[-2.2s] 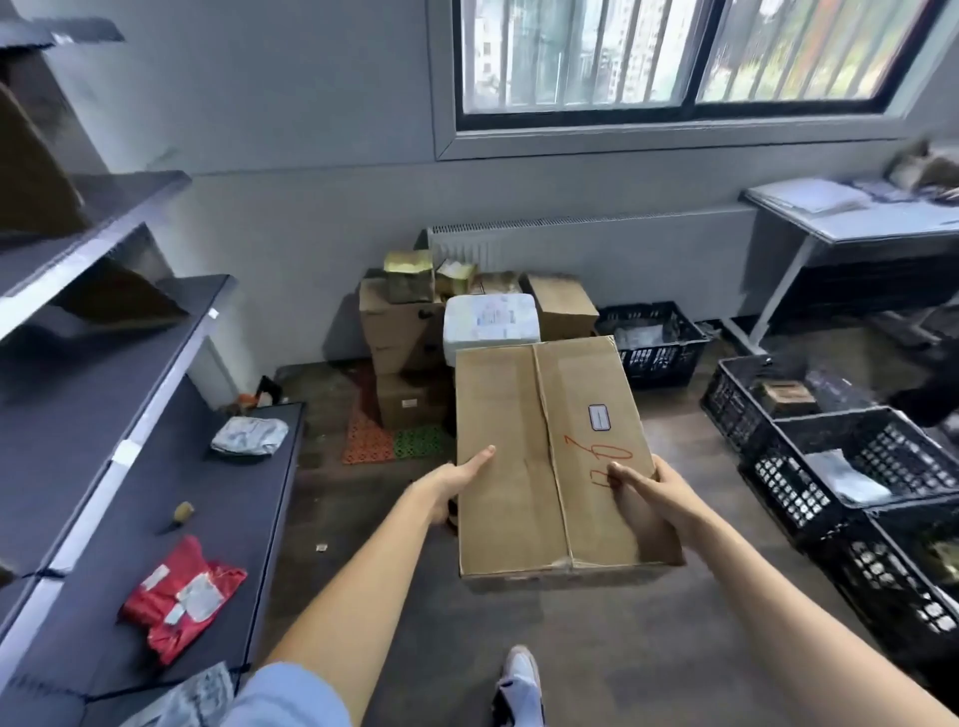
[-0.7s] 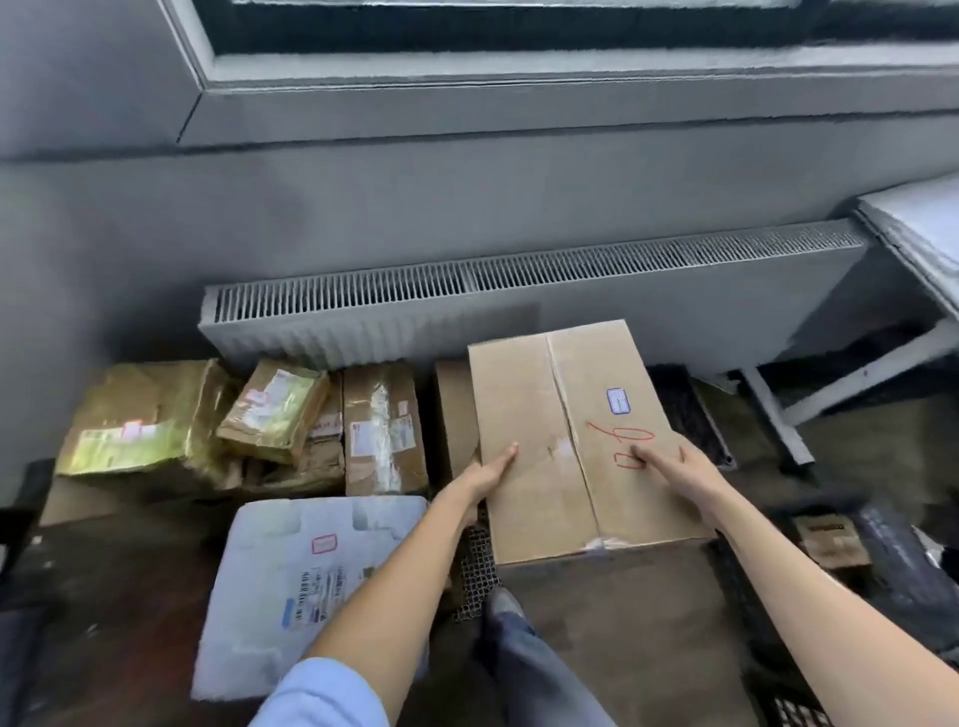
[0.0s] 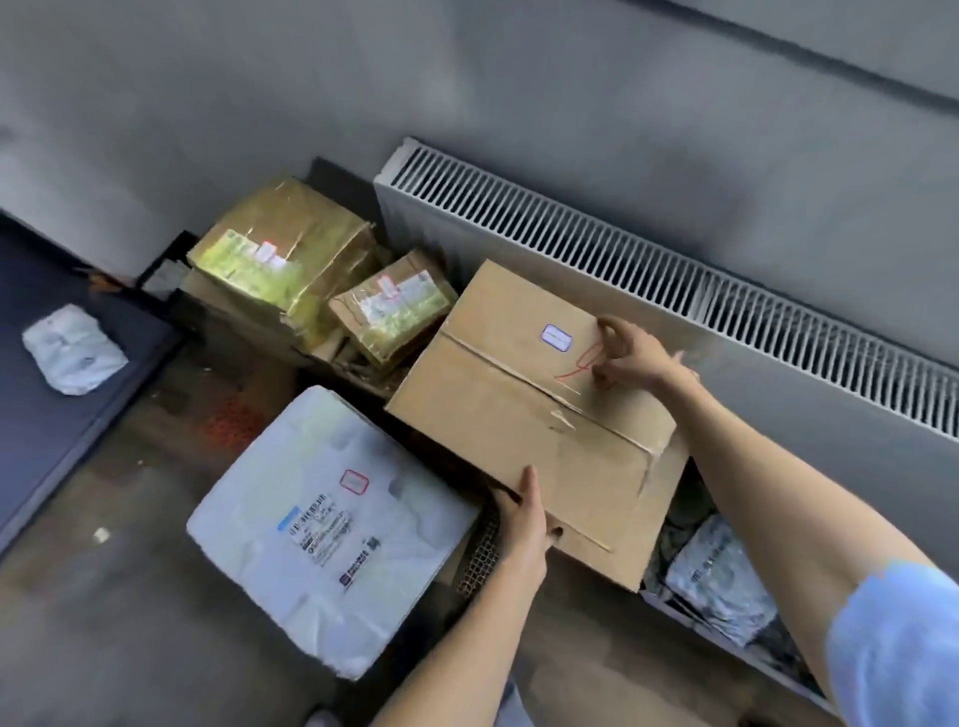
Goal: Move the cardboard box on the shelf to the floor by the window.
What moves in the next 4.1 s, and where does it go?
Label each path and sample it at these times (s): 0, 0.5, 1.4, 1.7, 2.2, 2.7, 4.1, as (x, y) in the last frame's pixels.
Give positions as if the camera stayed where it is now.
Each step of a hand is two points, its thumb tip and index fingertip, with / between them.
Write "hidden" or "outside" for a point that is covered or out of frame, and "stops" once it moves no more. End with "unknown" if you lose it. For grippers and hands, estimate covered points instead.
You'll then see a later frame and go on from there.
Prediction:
plain cardboard box with red writing: (536, 402) (542, 378) hidden hidden hidden hidden hidden
left hand: (531, 467)/(494, 471) (454, 458)/(436, 444) unknown
right hand: (598, 372)/(594, 325) (533, 401)/(541, 356) unknown

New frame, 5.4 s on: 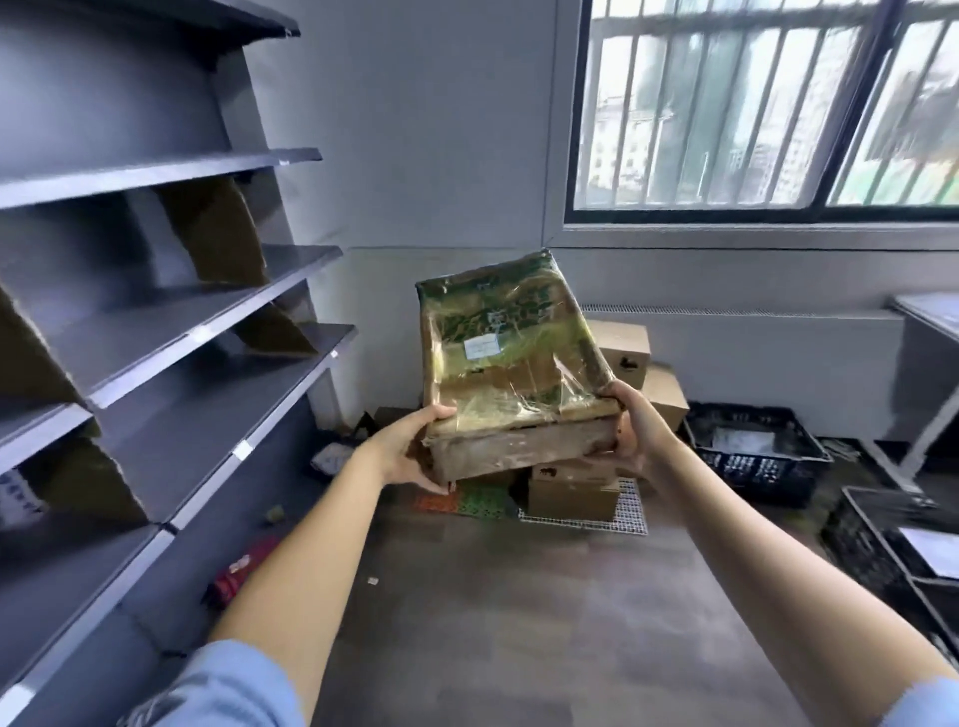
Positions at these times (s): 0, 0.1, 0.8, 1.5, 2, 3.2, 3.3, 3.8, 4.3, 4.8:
taped cardboard box with green leaf print: (512, 364) (522, 366) (611, 313) (601, 310) (610, 313) hidden hidden hidden hidden hidden
left hand: (461, 413)/(454, 420) (472, 387)/(466, 406) (573, 296)/(572, 318) (590, 302)/(595, 312) (608, 310)/(601, 320) (505, 601)/(496, 615) (481, 723)/outside unknown
right hand: (594, 393)/(579, 402) (594, 372)/(585, 384) (679, 299)/(666, 308) (640, 306)/(640, 316) (641, 312)/(646, 314) (418, 503)/(402, 529) (376, 570)/(357, 606) unknown

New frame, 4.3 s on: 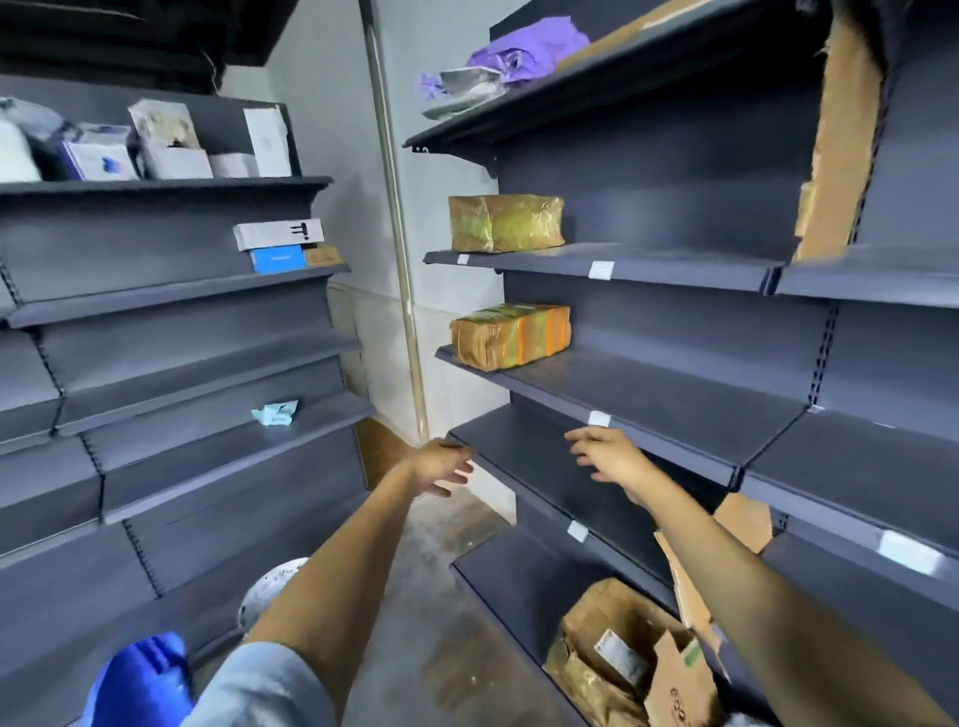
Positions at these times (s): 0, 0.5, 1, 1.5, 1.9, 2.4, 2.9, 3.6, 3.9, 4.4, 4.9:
cardboard box with orange and yellow tape: (511, 336) (511, 336) (498, 335) (506, 335) (563, 345) (730, 452) hidden hidden hidden hidden hidden
left hand: (474, 450)/(474, 455) (438, 370)/(441, 377) (442, 307)/(442, 320) (467, 323)/(471, 334) (505, 352)/(521, 340) (628, 435)/(668, 419) outside unknown
right hand: (577, 447)/(561, 440) (501, 354)/(500, 356) (494, 315)/(520, 320) (488, 325)/(505, 339) (529, 358)/(536, 352) (658, 467)/(692, 472) unknown

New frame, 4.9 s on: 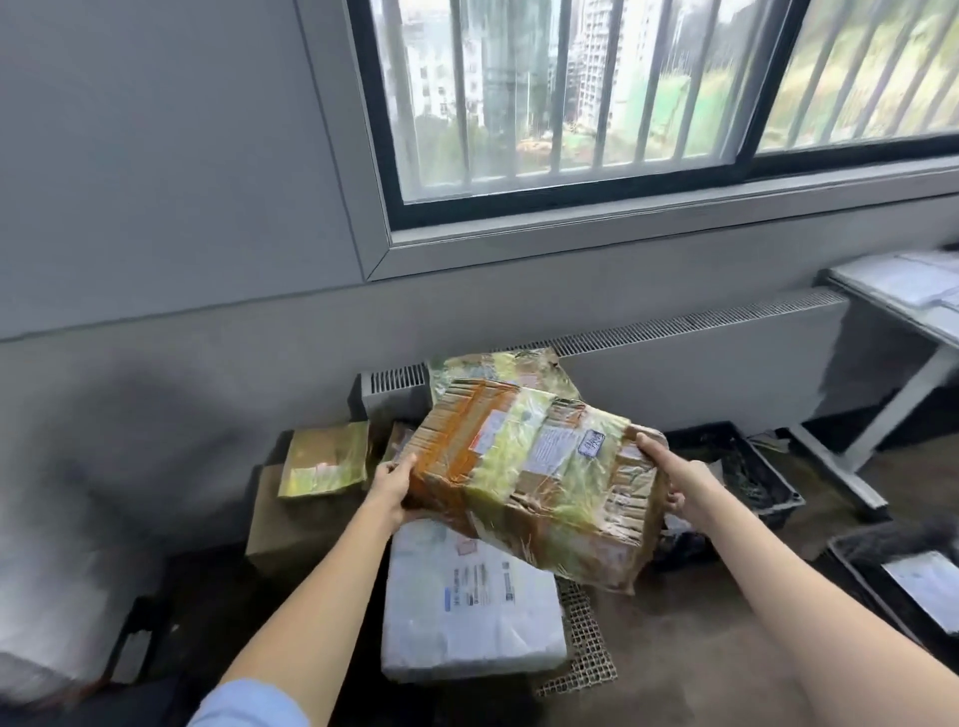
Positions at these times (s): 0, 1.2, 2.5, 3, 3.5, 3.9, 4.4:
cardboard box with orange and yellow tape: (536, 477) (481, 357) stops
left hand: (417, 451)/(409, 462) (297, 530)/(289, 541) unknown
right hand: (631, 435)/(644, 463) (353, 444)/(338, 429) unknown

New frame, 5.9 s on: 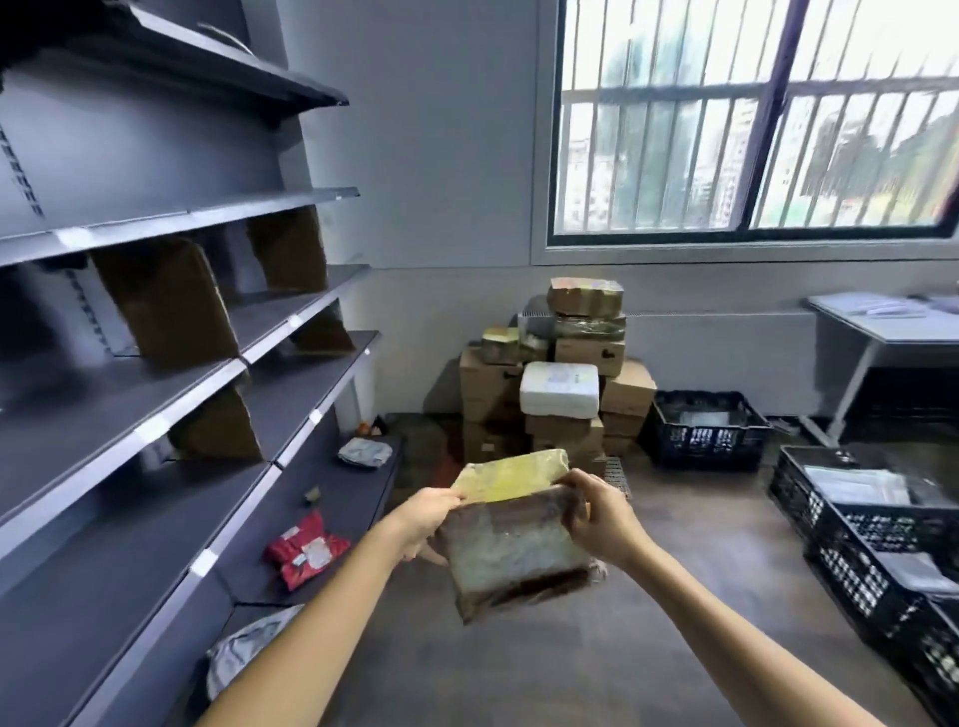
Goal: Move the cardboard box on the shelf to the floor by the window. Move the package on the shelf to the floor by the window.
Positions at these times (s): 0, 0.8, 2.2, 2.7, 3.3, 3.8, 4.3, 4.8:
small cardboard box with yellow tape: (517, 532) (569, 341) (506, 310) stops
white mailer bag with recycling symbol: (364, 451) (364, 451) (364, 451) (364, 451) (364, 451) (364, 451) (366, 457) (410, 437)
left hand: (458, 497)/(472, 498) (551, 323)/(551, 328) (491, 310)/(492, 311) (470, 322)/(470, 326) (426, 362)/(426, 367) (404, 427)/(405, 430) (373, 455)/(369, 463) (413, 426)/(411, 427)
right hand: (571, 509)/(552, 489) (594, 341)/(591, 331) (519, 320)/(520, 317) (493, 309)/(488, 308) (446, 343)/(439, 344) (424, 404)/(421, 406) (391, 440)/(388, 441) (422, 412)/(428, 415)

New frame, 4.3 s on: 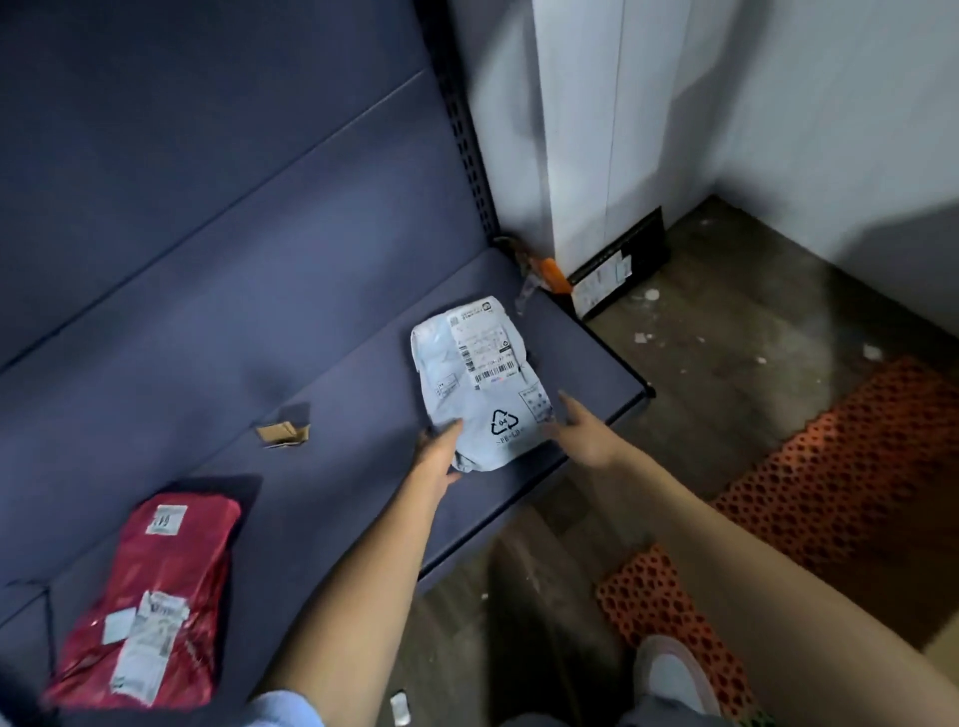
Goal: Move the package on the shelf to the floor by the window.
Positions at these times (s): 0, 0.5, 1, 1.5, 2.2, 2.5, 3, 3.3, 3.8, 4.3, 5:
white mailer bag with recycling symbol: (479, 384) (632, 469) hidden hidden hidden hidden hidden hidden hidden hidden hidden
red mailer bag: (150, 603) (150, 603) (150, 603) (150, 603) (150, 603) (150, 603) (150, 603) (150, 603) (150, 603) (119, 691) hidden
left hand: (467, 425)/(455, 428) (607, 556)/(613, 515) unknown
right hand: (545, 423)/(555, 396) (736, 499)/(780, 489) unknown

